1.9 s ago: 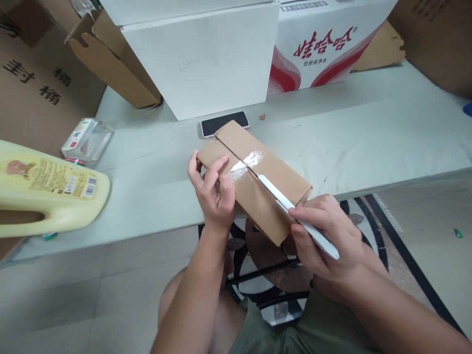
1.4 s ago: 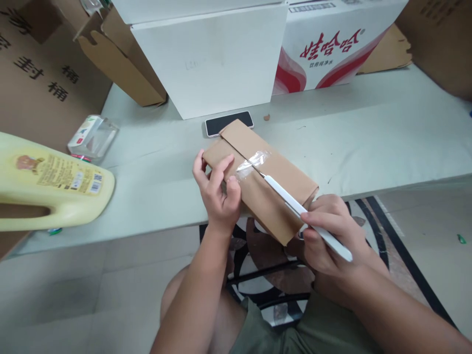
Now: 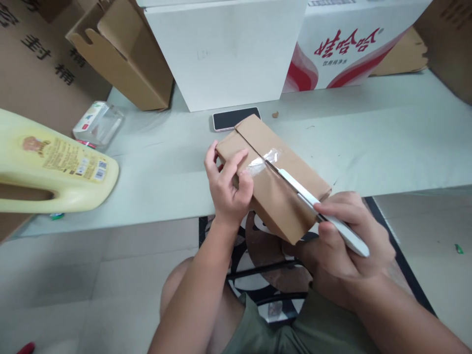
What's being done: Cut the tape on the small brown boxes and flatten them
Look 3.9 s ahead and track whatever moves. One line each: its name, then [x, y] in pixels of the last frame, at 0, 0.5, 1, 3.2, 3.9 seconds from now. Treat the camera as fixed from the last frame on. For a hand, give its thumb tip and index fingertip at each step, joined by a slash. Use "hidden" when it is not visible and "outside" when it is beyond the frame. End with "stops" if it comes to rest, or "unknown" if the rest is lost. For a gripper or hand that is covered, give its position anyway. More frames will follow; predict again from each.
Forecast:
small brown cardboard box: [271, 179] [278, 182] [281, 184] [275, 182] [255, 162]
white utility knife: [319, 208] [343, 221] [337, 223] [367, 165] [321, 144]
right hand: [314, 221]/[309, 212] [342, 238]/[329, 225] [329, 239]/[325, 228] [351, 205]/[343, 187] [306, 171]/[291, 167]

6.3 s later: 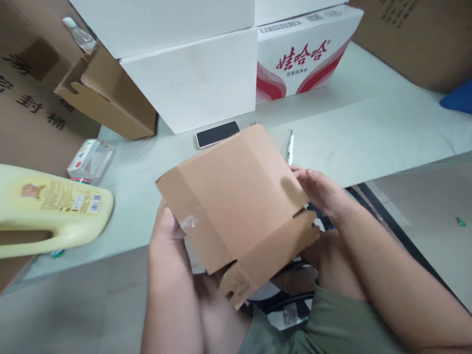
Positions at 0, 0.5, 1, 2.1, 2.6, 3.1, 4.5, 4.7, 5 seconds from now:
small brown cardboard box: [240, 208] [259, 221] [228, 171] [411, 45] [354, 60] stops
small brown cardboard box: [111, 93] [111, 93] [111, 93] [111, 93] [111, 93] [111, 93] [173, 149] [214, 184] [226, 177]
left hand: [190, 191]/[189, 186] [198, 176]/[211, 182] [180, 174]/[179, 175] [169, 173]/[183, 185] [175, 176]/[182, 194] [161, 181]/[160, 177] [98, 216]/[91, 219] [95, 209]/[106, 192] [121, 196]/[138, 180]
right hand: [302, 169]/[288, 183] [292, 176]/[288, 165] [323, 151]/[310, 162] [424, 82]/[434, 92] [336, 145]/[338, 141] [318, 143]/[324, 136] [171, 155]/[168, 165] [246, 191]/[232, 185] [269, 199]/[268, 174]

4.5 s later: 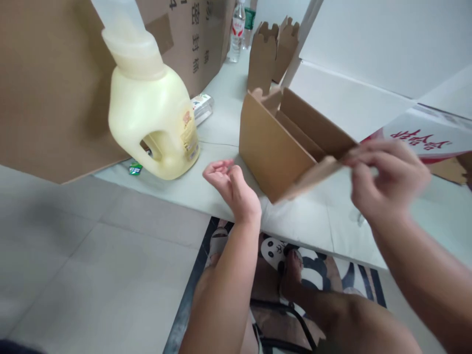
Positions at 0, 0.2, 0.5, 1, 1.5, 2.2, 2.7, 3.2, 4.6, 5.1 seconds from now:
white utility knife: [361, 218] [361, 218] [361, 218] [361, 218] [361, 218] [361, 218] [361, 218] hidden [375, 200] [407, 218]
small brown cardboard box: [291, 146] [329, 200] [332, 198] [331, 198] [334, 206] [311, 186] [330, 191] [342, 200] [364, 202] [370, 205]
left hand: [234, 167]/[227, 166] [266, 166]/[267, 155] [291, 169]/[291, 161] [315, 178]/[318, 184] [333, 179]/[315, 161] [299, 164]/[298, 159] [300, 165]/[294, 165] [330, 184]/[311, 189] [361, 218]/[375, 208] [368, 221]/[377, 211]
right hand: [349, 163]/[336, 168] [403, 234]/[409, 224] [389, 247]/[406, 227] [400, 246]/[395, 220] [398, 240]/[443, 226] [384, 232]/[388, 209] [407, 256]/[420, 222] [410, 237]/[433, 213] [362, 218]/[360, 208] [404, 228]/[396, 219]

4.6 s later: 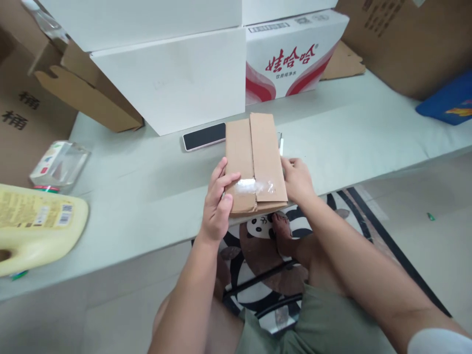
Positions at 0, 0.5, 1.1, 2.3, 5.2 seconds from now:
white utility knife: [281, 147] [299, 153] [301, 236] [353, 184] hidden
small brown cardboard box: [254, 164] [259, 163] [262, 162] [260, 160] [218, 165]
left hand: [229, 196]/[241, 176] [232, 196]/[244, 177] [245, 197]/[254, 177] [238, 195]/[249, 175] [162, 169]/[176, 170]
right hand: [277, 172]/[277, 160] [299, 165]/[293, 160] [299, 259]/[298, 271] [317, 215]/[315, 220] [291, 174]/[287, 180]

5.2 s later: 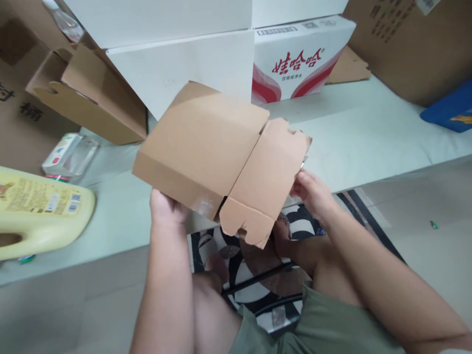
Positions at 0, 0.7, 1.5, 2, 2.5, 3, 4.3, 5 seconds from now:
small brown cardboard box: [221, 162] [371, 128] [344, 66] stops
small brown cardboard box: [92, 98] [92, 98] [92, 98] [92, 98] [94, 108] [164, 156] [248, 191] [235, 162]
left hand: [168, 163]/[181, 165] [179, 171]/[183, 172] [176, 170]/[182, 174] [124, 189]/[132, 192] [108, 194]/[114, 196] [83, 205]/[86, 204] [205, 171]/[196, 154] [170, 167]/[174, 162]
right hand: [293, 172]/[289, 179] [384, 165]/[391, 176] [325, 162]/[327, 152] [285, 148]/[284, 149] [86, 125]/[76, 120] [178, 167]/[183, 183] [312, 203]/[298, 192] [284, 205]/[269, 179]

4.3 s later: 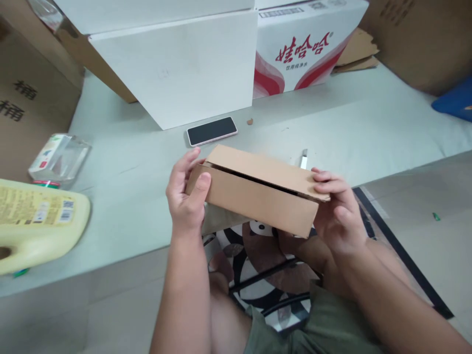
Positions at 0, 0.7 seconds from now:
small brown cardboard box: [254, 192] [239, 160]
left hand: [210, 174]/[199, 155] [170, 169]/[174, 164]
right hand: [330, 206]/[312, 193] [298, 209]/[278, 179]

